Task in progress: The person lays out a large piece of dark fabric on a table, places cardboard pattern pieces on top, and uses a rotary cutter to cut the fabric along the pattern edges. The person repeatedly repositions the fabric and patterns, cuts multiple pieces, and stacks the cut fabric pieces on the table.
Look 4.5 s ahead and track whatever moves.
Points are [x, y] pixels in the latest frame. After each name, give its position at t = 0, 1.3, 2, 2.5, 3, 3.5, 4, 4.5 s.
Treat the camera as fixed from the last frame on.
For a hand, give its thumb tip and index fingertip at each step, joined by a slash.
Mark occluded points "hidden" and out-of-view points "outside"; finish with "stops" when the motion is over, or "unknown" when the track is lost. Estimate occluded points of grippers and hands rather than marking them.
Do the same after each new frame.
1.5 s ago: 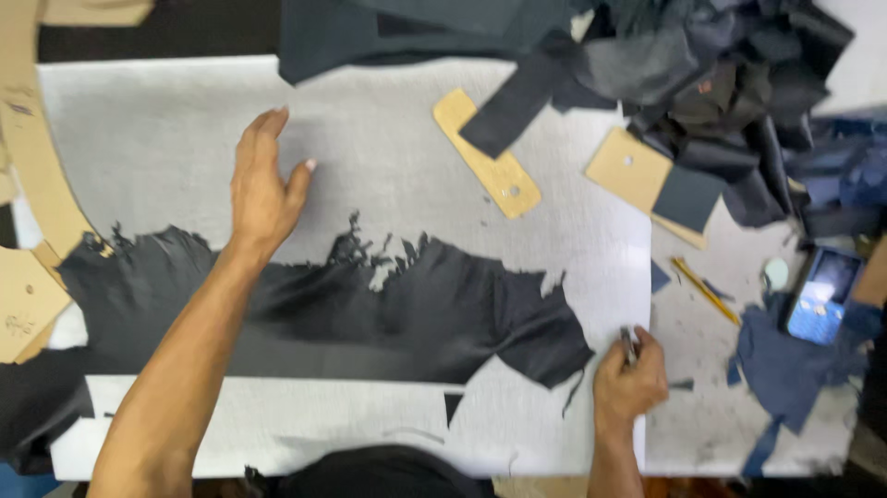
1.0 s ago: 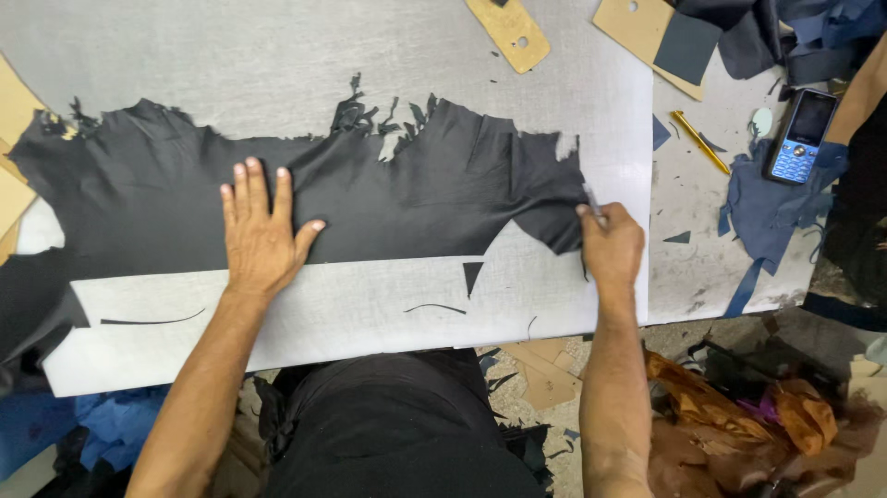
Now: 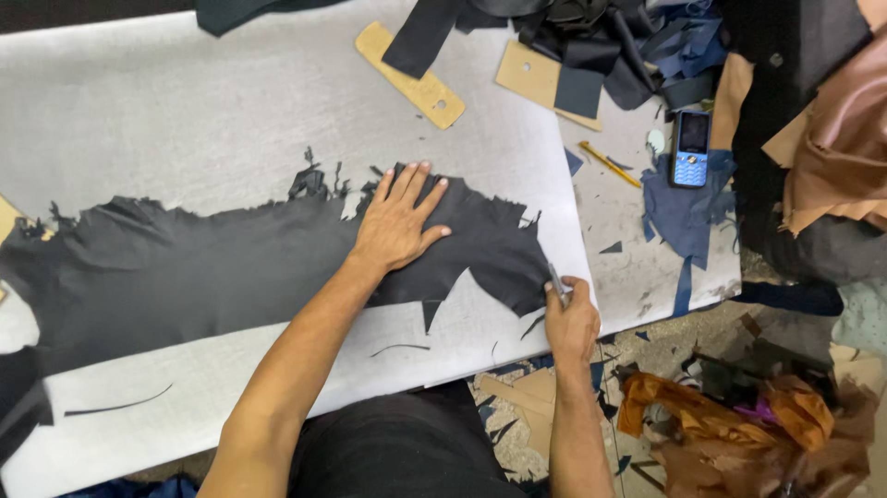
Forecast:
large black leather piece: [270, 270] [252, 267] stops
silver cutting knife: [557, 284] hidden hidden hidden hidden [595, 224] stops
short rectangular cardboard pattern: hidden outside outside outside outside [167, 282] [455, 319] [470, 245]
rectangular cardboard pattern with handwriting: hidden hidden hidden hidden outside [6, 240] stops
tapered five-sided cardboard pattern: outside outside outside [2, 301] stops
left hand: [449, 227]/[441, 177] [387, 160]/[378, 145] [7, 297]/outside outside outside [156, 310]/[162, 282] [386, 290]/[394, 284] [417, 240]/[414, 219]

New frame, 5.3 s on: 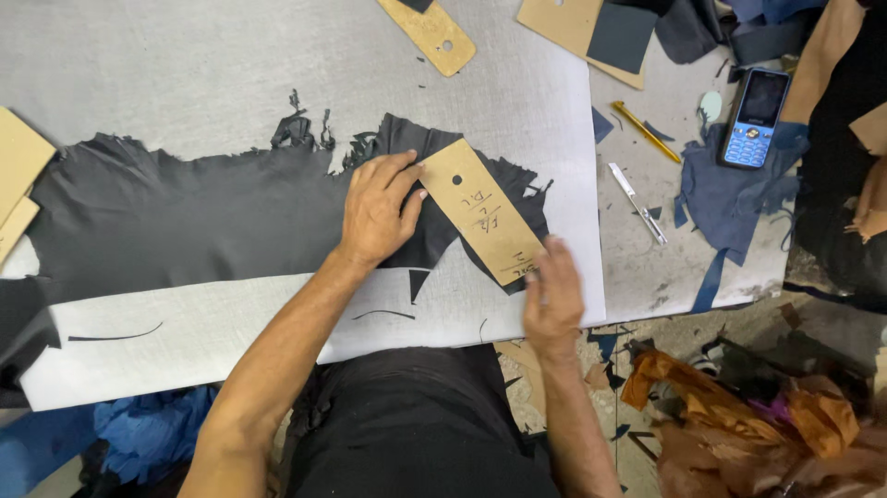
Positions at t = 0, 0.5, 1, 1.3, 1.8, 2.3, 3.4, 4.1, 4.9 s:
silver cutting knife: [638, 203] [684, 210] [454, 156] [443, 164] [489, 158] [581, 296] [482, 327] [438, 204] [567, 229]
short rectangular cardboard pattern: [482, 212] [488, 214] [498, 220] [497, 224] [485, 217] [493, 216] [493, 216] [508, 242] [499, 233]
left hand: [430, 200]/[427, 176] [502, 255]/[478, 183] [517, 267]/[493, 196] [519, 269]/[495, 200] [512, 269]/[481, 181] [510, 266]/[479, 178] [509, 264]/[557, 254] [502, 206]/[524, 223] [494, 220]/[505, 214]
right hand: [541, 268]/[546, 241] [675, 217]/[688, 191] [487, 166]/[467, 152] [482, 171]/[460, 152] [511, 184]/[499, 157] [603, 319]/[595, 293] [479, 341]/[501, 322] [451, 238]/[448, 210] [548, 359]/[540, 327]

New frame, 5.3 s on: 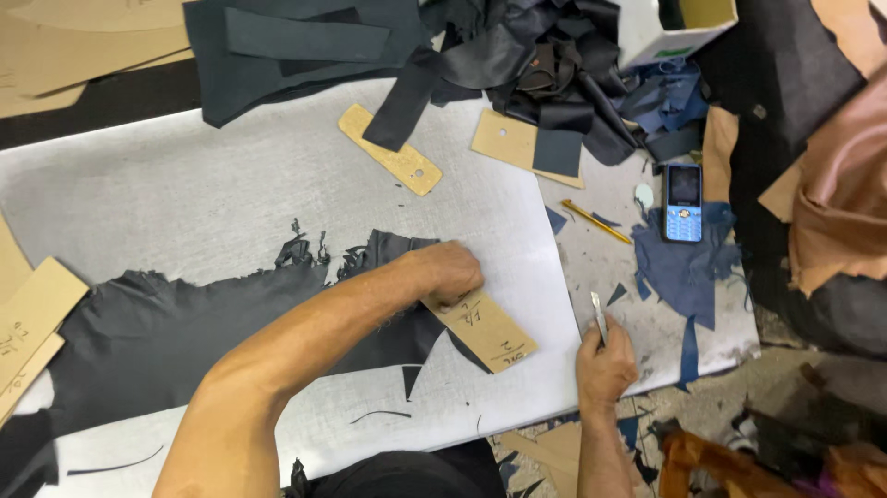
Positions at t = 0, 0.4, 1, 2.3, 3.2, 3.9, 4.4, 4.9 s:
silver cutting knife: [599, 318] [583, 325] [602, 268] stops
short rectangular cardboard pattern: [481, 325] [498, 182] stops
long cardboard pattern with a drawn line: outside outside outside outside outside outside outside [100, 416]
left hand: [452, 295]/[462, 287] [463, 200]/[476, 170] [288, 349]/[251, 310] [236, 323]/[198, 285] outside outside outside unknown
right hand: [592, 326]/[600, 314] [585, 333]/[586, 321] [503, 289]/[514, 276] [430, 398]/[440, 388] [293, 267]/[293, 221] [297, 258]/[292, 212] [206, 383]/[221, 318] [400, 305]/[426, 256]

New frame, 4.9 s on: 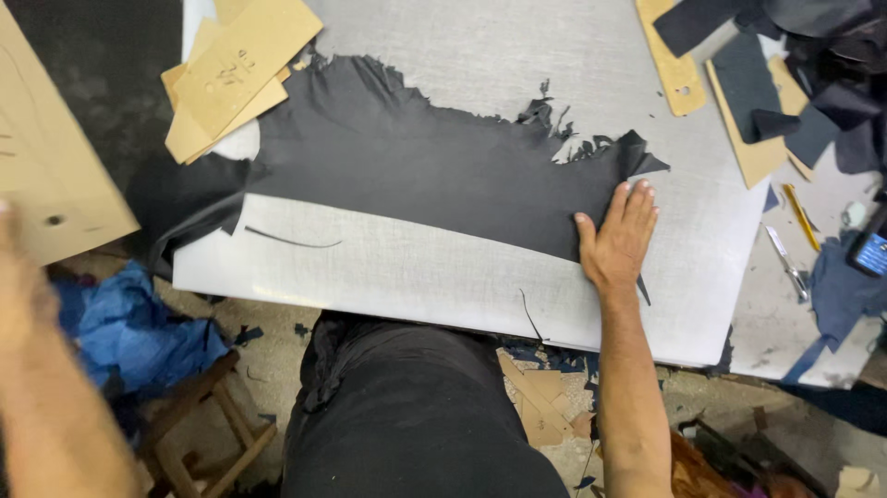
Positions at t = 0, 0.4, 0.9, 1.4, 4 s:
silver cutting knife: [787, 263] [787, 263] [787, 263] [787, 263] [710, 246]
long cardboard pattern with a drawn line: [248, 187] [356, 238] [502, 241] [515, 214] [527, 215]
right hand: [566, 211]/[619, 176] [542, 293]/[541, 271] [582, 281]/[600, 254] [582, 272]/[589, 257] [659, 243]/[675, 216]

